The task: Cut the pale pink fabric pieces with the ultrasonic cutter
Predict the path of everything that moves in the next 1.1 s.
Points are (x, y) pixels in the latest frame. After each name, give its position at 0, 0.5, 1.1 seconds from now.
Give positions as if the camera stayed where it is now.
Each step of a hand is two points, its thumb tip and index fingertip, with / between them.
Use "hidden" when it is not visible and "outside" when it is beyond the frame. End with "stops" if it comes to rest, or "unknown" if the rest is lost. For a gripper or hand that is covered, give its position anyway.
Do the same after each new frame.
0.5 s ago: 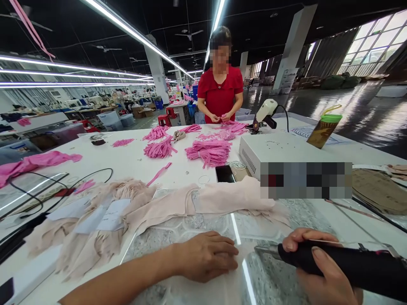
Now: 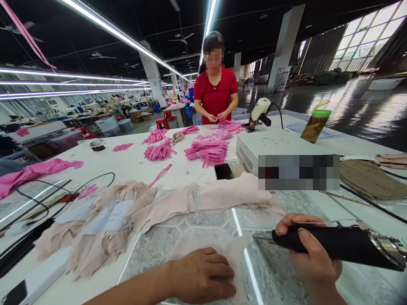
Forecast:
black handheld ultrasonic cutter: (328, 242) (331, 245) (342, 251)
sheer pale pink fabric piece: (210, 266) (212, 274) (211, 275)
left hand: (232, 296)/(232, 292) (233, 253)/(237, 253) (247, 247)/(244, 240)
right hand: (297, 227)/(295, 224) (298, 228)/(297, 224) (311, 232)/(309, 226)

